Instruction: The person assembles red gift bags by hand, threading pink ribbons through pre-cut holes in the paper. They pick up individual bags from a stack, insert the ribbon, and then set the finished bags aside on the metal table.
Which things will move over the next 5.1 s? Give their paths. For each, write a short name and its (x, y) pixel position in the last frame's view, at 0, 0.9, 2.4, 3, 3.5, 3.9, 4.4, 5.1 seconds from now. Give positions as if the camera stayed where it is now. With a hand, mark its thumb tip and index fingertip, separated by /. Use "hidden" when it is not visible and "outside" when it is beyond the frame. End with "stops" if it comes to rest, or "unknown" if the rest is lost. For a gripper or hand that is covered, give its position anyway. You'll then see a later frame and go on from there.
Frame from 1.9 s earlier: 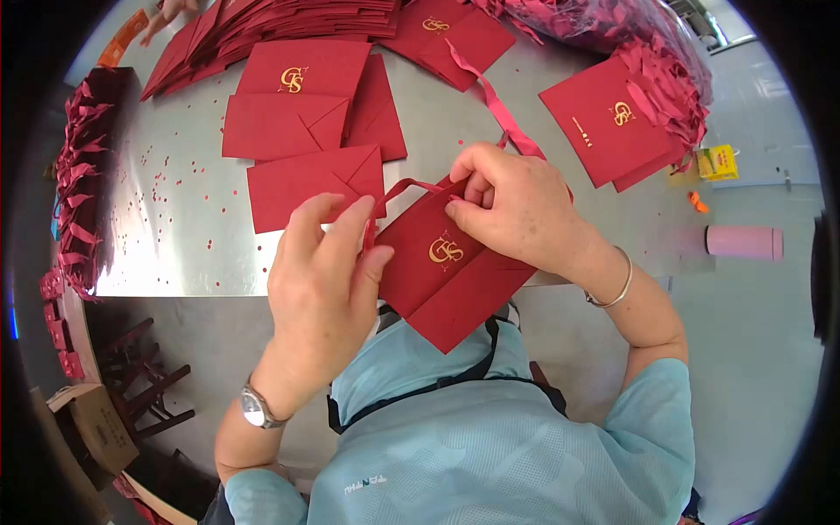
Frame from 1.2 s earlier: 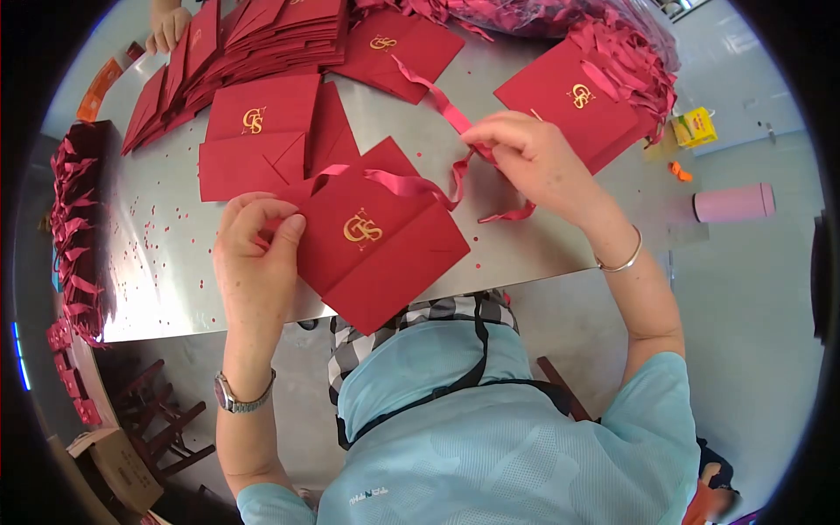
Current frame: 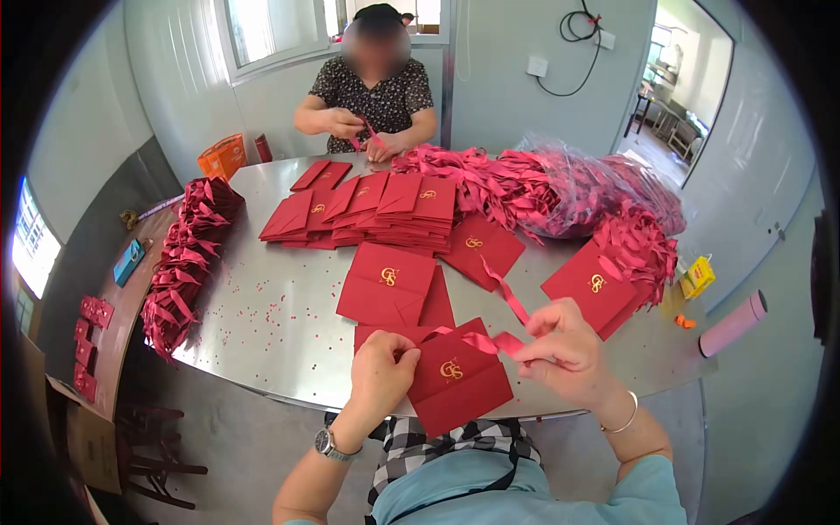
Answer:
red gift bag with gold logo: (455, 377) (458, 390) (475, 363) (468, 364) (467, 362) (475, 337) (477, 332) (468, 359)
pink satin ribbon: (486, 343) (459, 333) (477, 316) (497, 320) (493, 323) (487, 319) stops
left hand: (414, 352)/(408, 350) (452, 368)/(450, 354) (461, 357)/(462, 348) (455, 353)/(458, 350) (444, 357)/(449, 350) (443, 361)/(443, 351) (444, 359)/(443, 351) (442, 350)/(447, 346)
right hand: (523, 361)/(520, 350) (468, 352)/(469, 341) (475, 341)/(478, 333) (471, 353)/(475, 347) (469, 355)/(470, 353) (463, 353)/(464, 351) stops

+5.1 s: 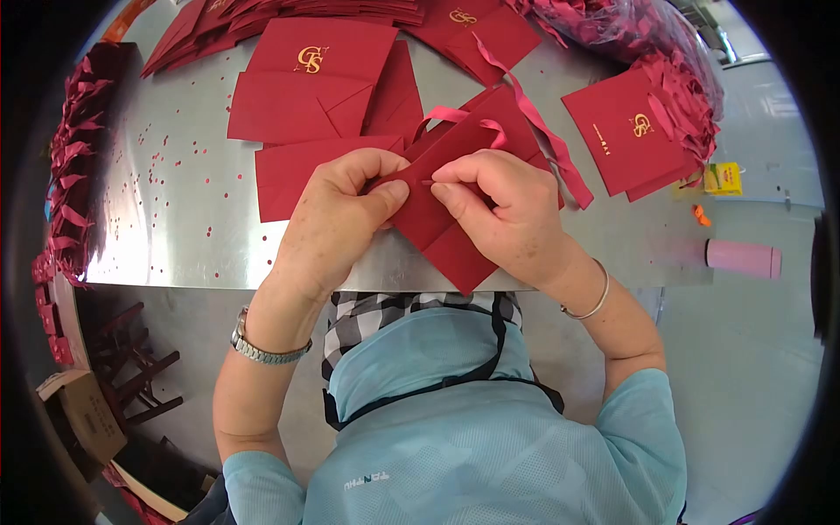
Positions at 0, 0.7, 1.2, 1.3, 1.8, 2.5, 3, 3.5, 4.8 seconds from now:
red gift bag with gold logo: (453, 203) (442, 217) (451, 155) (458, 169) (469, 180) (454, 171) (441, 156) (417, 147) (444, 176)
pink satin ribbon: (496, 131) (484, 134) (462, 132) (451, 126) (465, 117) (481, 156) (458, 132) (428, 122) (377, 197)
left hand: (404, 183)/(414, 174) (404, 193)/(407, 184) (389, 195)/(384, 188) (392, 195)/(384, 186) (387, 174)/(398, 162) (373, 182)/(385, 174) (375, 198)/(380, 190) (337, 161)/(337, 159) (285, 296)/(282, 288)
right hand: (438, 187)/(445, 180) (434, 187)/(438, 183) (418, 193)/(429, 193) (414, 179)/(417, 181) (420, 193)/(428, 170) (439, 252)/(452, 223) (437, 245)/(434, 222) (453, 219)/(440, 197) (469, 245)/(463, 237)

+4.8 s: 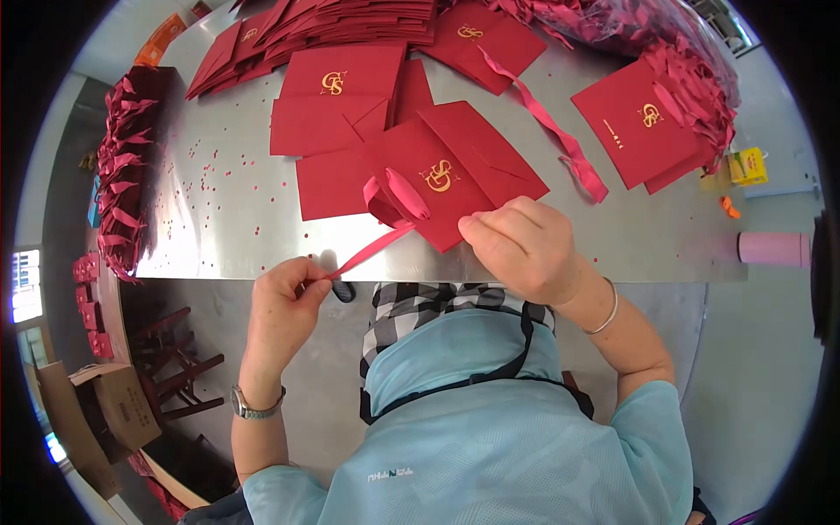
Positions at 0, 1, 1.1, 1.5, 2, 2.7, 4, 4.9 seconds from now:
red gift bag with gold logo: (453, 173) (400, 74) (479, 188) (431, 189) (434, 191) (453, 231) (425, 260) (430, 264)
pink satin ribbon: (404, 199) (383, 114) (378, 96) (344, 144) (351, 125) (423, 145) (422, 167) (419, 170)
pink satin ribbon: (549, 126) (536, 105) (578, 176) (581, 188) (447, 117) (543, 201) (570, 244) (495, 217)
left hand: (323, 286)/(320, 279) (290, 140)/(251, 94) (362, 167)/(341, 159) (314, 193)/(331, 162) (390, 164)/(366, 153) (408, 192)/(402, 173) (416, 215)/(429, 204) (426, 224)/(429, 209)
right hand: (482, 234)/(471, 224) (555, 100)/(546, 85) (514, 72)/(515, 62) (492, 66)/(494, 63) (443, 129)/(446, 117) (476, 193)/(474, 176) (451, 220)/(455, 223) (446, 205)/(446, 202)

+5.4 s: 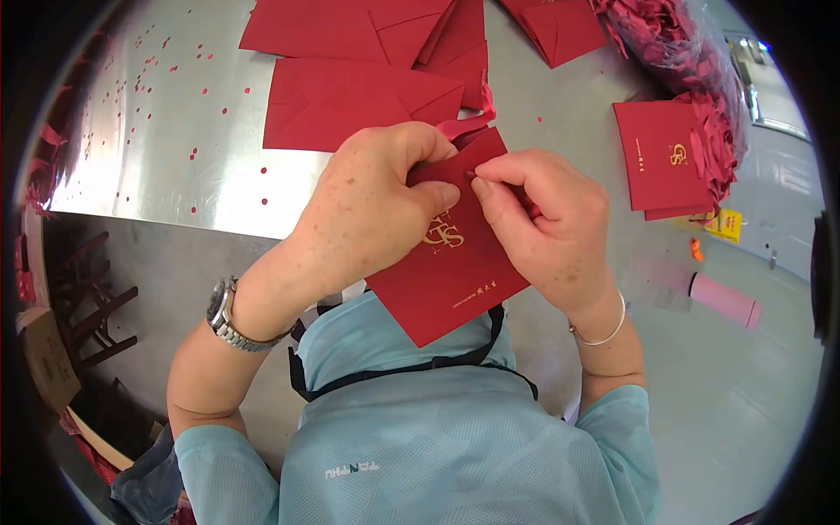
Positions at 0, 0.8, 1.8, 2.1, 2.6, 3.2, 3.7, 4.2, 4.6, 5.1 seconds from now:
red gift bag with gold logo: (446, 249) (436, 253) (443, 244) (436, 254) (440, 257) (440, 272) (431, 261) (422, 229) (431, 160) (427, 174)
pink satin ribbon: (466, 125) (466, 123) (454, 120) (455, 122) (465, 121) (486, 158) (490, 153) (434, 104) (425, 26) (430, 40)
pink satin ribbon: (532, 210) hidden (525, 196) (530, 233) (534, 292) (501, 209) (500, 206) (510, 191) (566, 171) (561, 146)
left hand: (440, 186)/(440, 172) (438, 184)/(445, 158) (438, 183)/(446, 168) (434, 181)/(448, 163) (431, 181)/(447, 162) (407, 135)/(414, 127) (345, 133)/(356, 94) (323, 191)/(315, 172) (339, 117)/(331, 114) (331, 150)/(335, 127)
right hand: (489, 182)/(491, 179) (475, 189)/(482, 193) (476, 182)/(479, 176) (474, 179)/(476, 173) (459, 186)/(477, 152) (492, 226)/(506, 188) (492, 225)/(500, 180) (558, 251)/(550, 173) (633, 290)/(641, 229) (649, 340)/(610, 259)

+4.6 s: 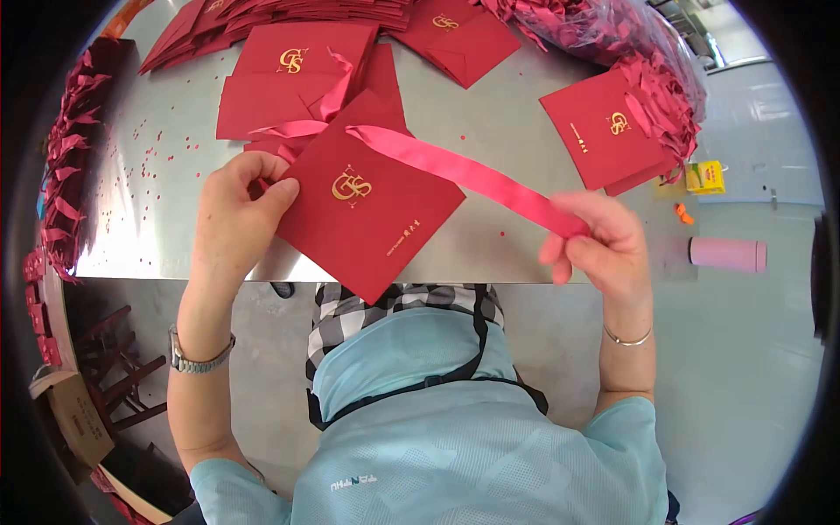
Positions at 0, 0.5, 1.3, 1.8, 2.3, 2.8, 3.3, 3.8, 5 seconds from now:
red gift bag with gold logo: (367, 197) (363, 208) (342, 242) (346, 250) (340, 256) (347, 246) (356, 225) (351, 205) (378, 176)
pink satin ribbon: (335, 96) (339, 106) (337, 125) (329, 139) (329, 143) (331, 141) (332, 135) (328, 133) (327, 124)
pink satin ribbon: (466, 172) (418, 154) (369, 166) (366, 168) (369, 172) (372, 170) (381, 159) (378, 152) (401, 135)
left hand: (291, 180)/(286, 179) (290, 206)/(292, 189) (291, 228)/(289, 213) (282, 229)/(285, 220) (283, 229)/(287, 226) (281, 225)/(288, 219) (287, 223)/(289, 212) (293, 224)/(296, 218) (300, 216)/(311, 208)
right hand: (572, 259)/(552, 198) (536, 284)/(499, 229) (314, 246)/(326, 237) (322, 231)/(327, 223) (325, 229)/(328, 225) (320, 223)/(327, 225) (326, 222)/(336, 228) (329, 227)/(333, 237) (342, 235)/(312, 194)

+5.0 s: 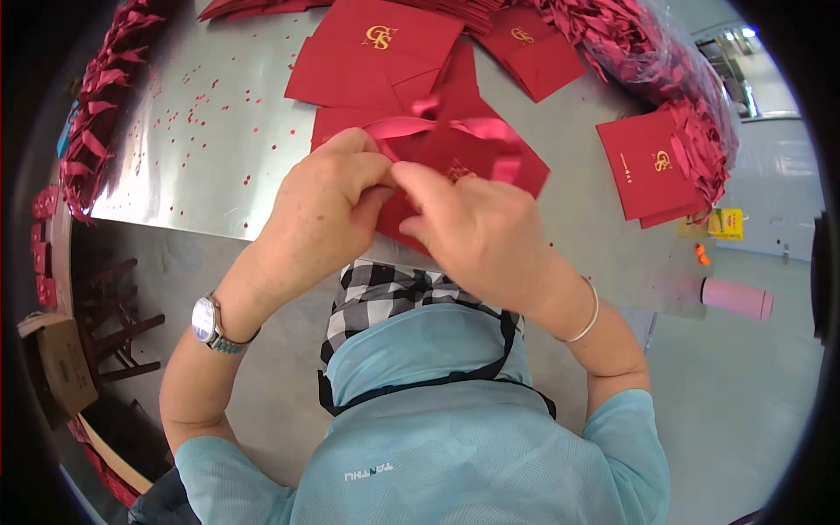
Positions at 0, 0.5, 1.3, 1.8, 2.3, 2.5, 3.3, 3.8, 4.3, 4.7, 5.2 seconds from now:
red gift bag with gold logo: (466, 168) (449, 173) (443, 174) (439, 184) (444, 183) (453, 172) (629, 168) (658, 149) (661, 161) (649, 166) (660, 163)
pink satin ribbon: (425, 106) (401, 104) (403, 98) (371, 120) (395, 116) (459, 96) hidden hidden hidden hidden hidden
pink satin ribbon: (496, 135) (472, 163) (415, 155) (390, 167) (412, 155) (443, 136) (655, 146) (676, 132) (683, 150) (680, 158) (689, 154)
left hand: (377, 190)/(389, 185) (358, 187)/(368, 182) (369, 125)/(378, 108) (317, 103)/(316, 102) (383, 226)/(365, 211) (419, 201)/(395, 172) (633, 158)/(634, 112) (665, 142)/(666, 119) (646, 158)/(643, 121) (515, 160)/(546, 117) (338, 63)/(302, 21)
right hand: (417, 218)/(403, 170) (455, 275)/(453, 250) (456, 273)/(452, 251) (456, 273)/(447, 244) (468, 284)/(466, 253) (477, 286)/(487, 256) (672, 227)/(711, 231) (679, 198)/(709, 195) (657, 205)/(690, 203) (672, 208)/(696, 202) (690, 233)/(692, 223)

